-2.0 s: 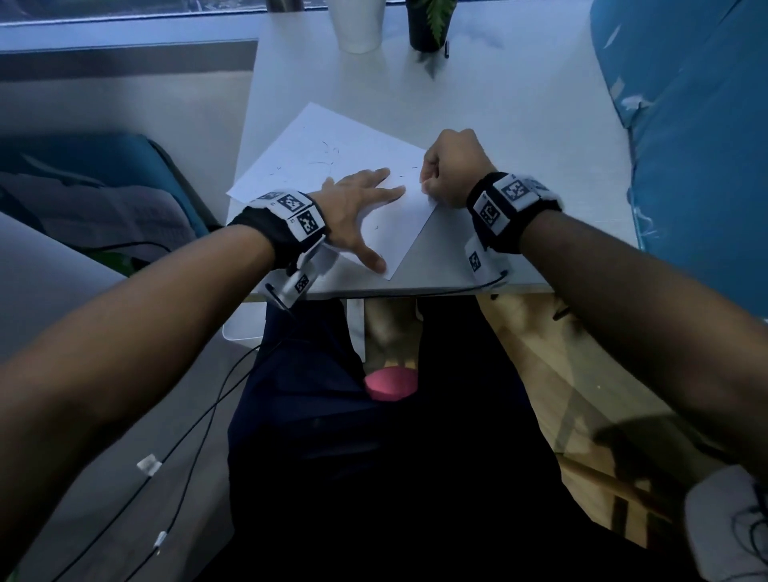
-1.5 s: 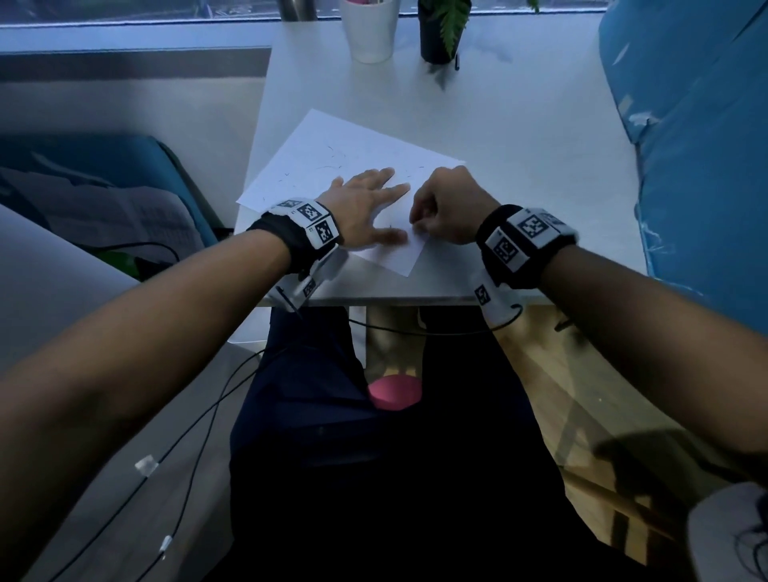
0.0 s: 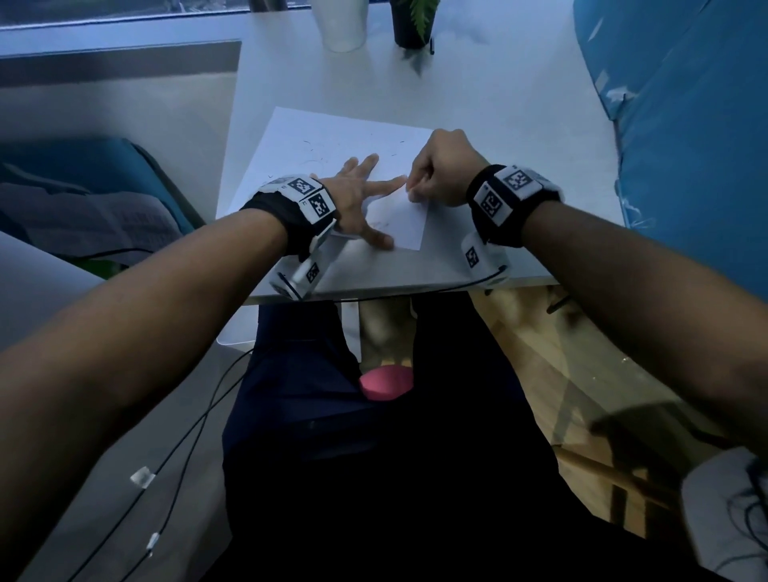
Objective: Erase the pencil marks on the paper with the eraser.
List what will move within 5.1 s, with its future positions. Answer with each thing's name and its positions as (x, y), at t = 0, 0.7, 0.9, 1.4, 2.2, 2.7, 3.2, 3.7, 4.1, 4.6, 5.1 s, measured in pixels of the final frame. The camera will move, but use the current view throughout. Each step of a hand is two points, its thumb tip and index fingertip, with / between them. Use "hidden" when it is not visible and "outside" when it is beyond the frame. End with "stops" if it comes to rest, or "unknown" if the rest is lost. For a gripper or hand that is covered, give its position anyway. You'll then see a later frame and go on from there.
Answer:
white sheet of paper: (338, 175) (338, 175) (338, 175) (338, 175) (326, 151) (323, 175) (328, 180) stops
left hand: (390, 248)/(402, 177) (391, 248)/(403, 176) (394, 243)/(393, 177) (373, 222)/(372, 178) (378, 224)/(406, 163) (379, 204)/(392, 149) (379, 216)/(401, 153) (382, 219)/(404, 149) (381, 223)/(403, 151) stops
right hand: (419, 196)/(414, 193) (411, 221)/(404, 219) (430, 196)/(425, 193) (429, 197)/(422, 198) (414, 177)/(411, 178) (421, 151)/(418, 158) (412, 170)/(409, 172) (417, 169)/(411, 170) (411, 177)/(407, 176) (400, 183)/(403, 187) (390, 197)/(392, 197)

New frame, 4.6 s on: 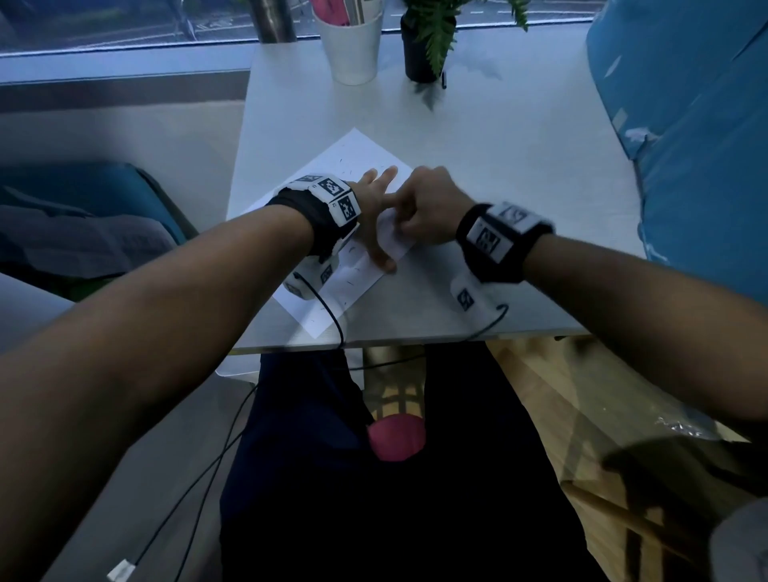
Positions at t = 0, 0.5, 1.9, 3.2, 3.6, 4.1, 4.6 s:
left hand: (389, 270)/(412, 188) (390, 270)/(410, 192) (391, 279)/(415, 188) (374, 302)/(398, 205) (375, 303)/(397, 205) (370, 307)/(397, 210) (369, 308)/(400, 206)
right hand: (414, 226)/(417, 229) (403, 240)/(405, 239) (414, 229)/(407, 227) (405, 241)/(401, 239) (412, 223)/(409, 223) (390, 264)/(389, 264) (393, 262)/(388, 263)

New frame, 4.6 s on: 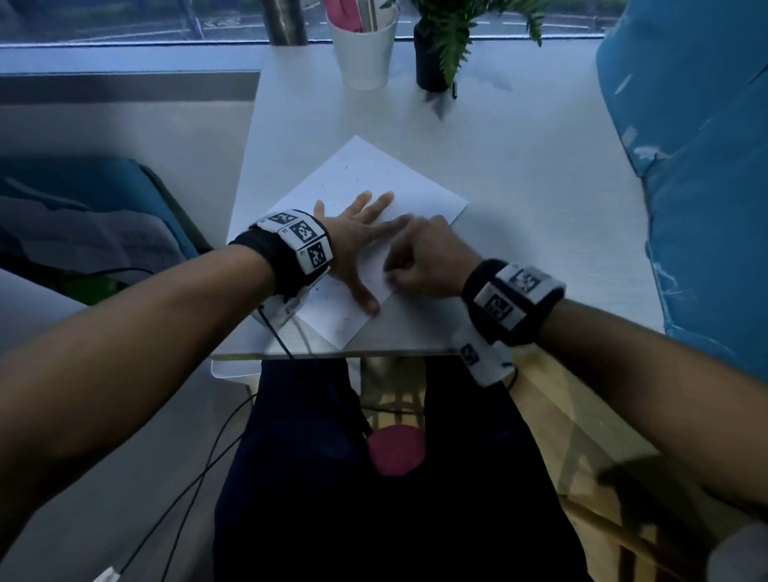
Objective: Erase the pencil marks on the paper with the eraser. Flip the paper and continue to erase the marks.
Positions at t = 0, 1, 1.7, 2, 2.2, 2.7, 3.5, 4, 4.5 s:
white sheet of paper: (348, 234) (348, 234) (349, 235) (345, 235) (350, 228) (365, 156) (357, 77) (353, 97) (335, 87)
small white eraser: hidden hidden hidden hidden hidden (418, 76) outside (435, 50) outside
left hand: (373, 318)/(407, 214) (372, 317)/(404, 212) (341, 242)/(312, 190) (336, 244)/(298, 198) (341, 239)/(301, 203) (321, 161)/(275, 111) (264, 35)/(256, 17) (278, 108)/(275, 92) (269, 90)/(263, 128)
right hand: (400, 272)/(394, 273) (403, 255)/(400, 259) (442, 209)/(448, 206) (446, 198)/(451, 195) (432, 187)/(443, 182) (418, 69)/(418, 64) outside (435, 47)/(435, 38) outside

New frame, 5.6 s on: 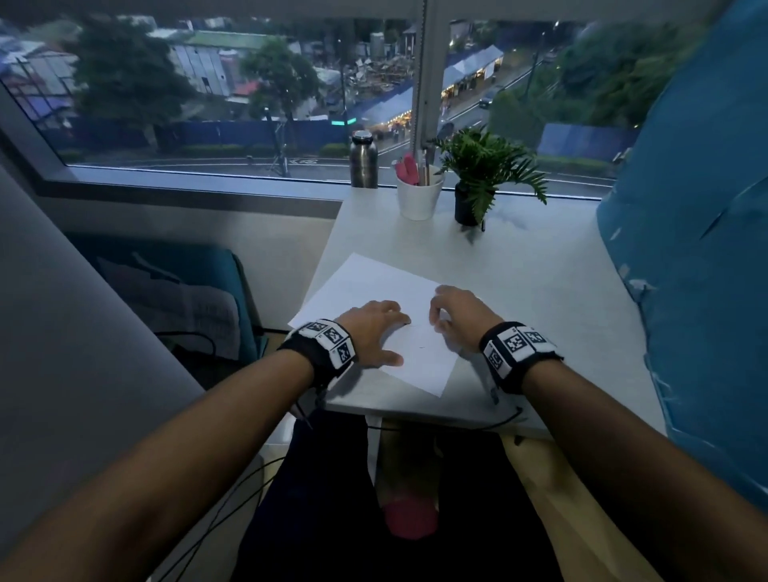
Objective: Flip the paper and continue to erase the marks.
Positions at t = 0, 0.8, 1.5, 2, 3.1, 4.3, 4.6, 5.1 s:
small white eraser: hidden hidden hidden (411, 306) (415, 314) hidden hidden (393, 316)
left hand: (400, 358)/(406, 318) (410, 337)/(400, 297) (400, 354)/(409, 286) (401, 355)/(411, 286) (397, 355)/(408, 286) (396, 361)/(398, 293) stops
right hand: (446, 325)/(437, 328) (447, 329)/(441, 332) (413, 301)/(413, 307) (415, 300)/(416, 306) (414, 315)/(417, 316) (401, 315)/(395, 322) (402, 323)/(395, 333) (398, 310)/(395, 315)

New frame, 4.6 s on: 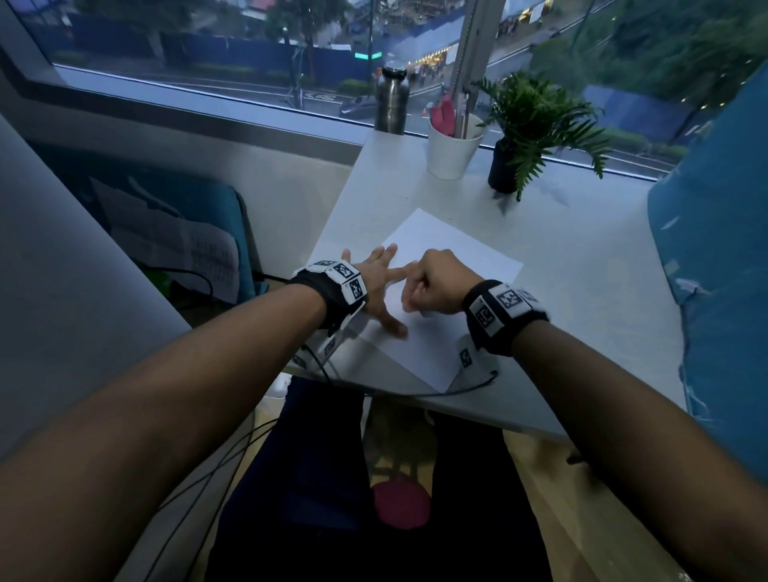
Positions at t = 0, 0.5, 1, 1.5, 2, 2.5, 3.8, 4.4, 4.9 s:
white sheet of paper: (427, 295) (427, 295) (427, 295) (427, 295) (436, 296) (430, 294) (408, 298) stops
small white eraser: hidden (409, 287) hidden hidden hidden (440, 279) hidden hidden hidden
left hand: (406, 339)/(417, 263) (408, 337)/(417, 261) (408, 339)/(413, 258) (407, 338)/(412, 258) (413, 319)/(406, 264) (411, 329)/(413, 253) (392, 332)/(405, 242) stops
right hand: (419, 297)/(410, 307) (415, 281)/(412, 286) (419, 286)/(413, 297) (419, 298)/(421, 307) (455, 310)/(455, 312) (448, 279)/(439, 279) (420, 269)/(417, 276) (421, 276)/(416, 279) (418, 266)/(417, 269)

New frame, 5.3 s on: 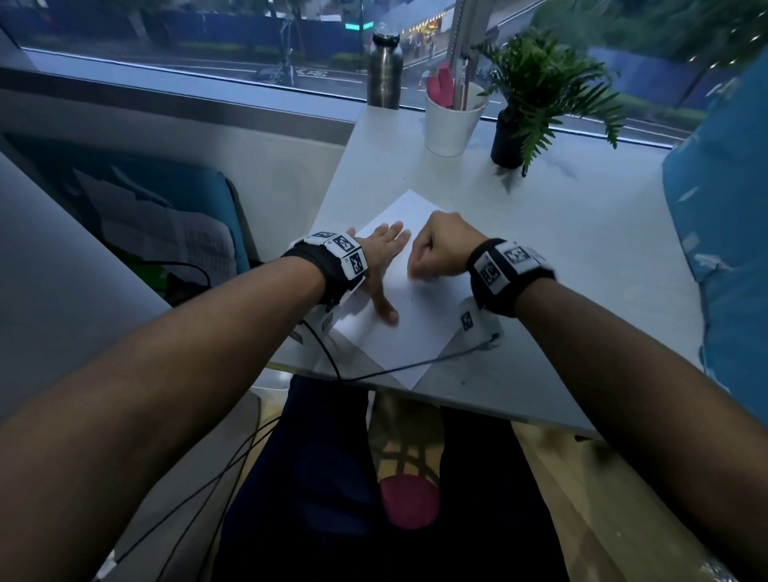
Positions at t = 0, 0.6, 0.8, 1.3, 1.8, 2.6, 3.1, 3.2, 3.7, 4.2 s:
white sheet of paper: (409, 287) (409, 287) (409, 287) (424, 275) stops
left hand: (393, 323)/(404, 227) (394, 323)/(408, 228) (393, 323)/(404, 228) (375, 283)/(400, 210) (416, 330)/(423, 244) stops
right hand: (422, 265)/(420, 272) (418, 256)/(416, 262) (422, 277)/(419, 287) (453, 288)/(454, 294) (443, 265)/(436, 270) (432, 291)/(427, 293) (446, 259)/(440, 263) (434, 283)/(429, 287) (441, 278)/(437, 282) (432, 301)/(427, 304)

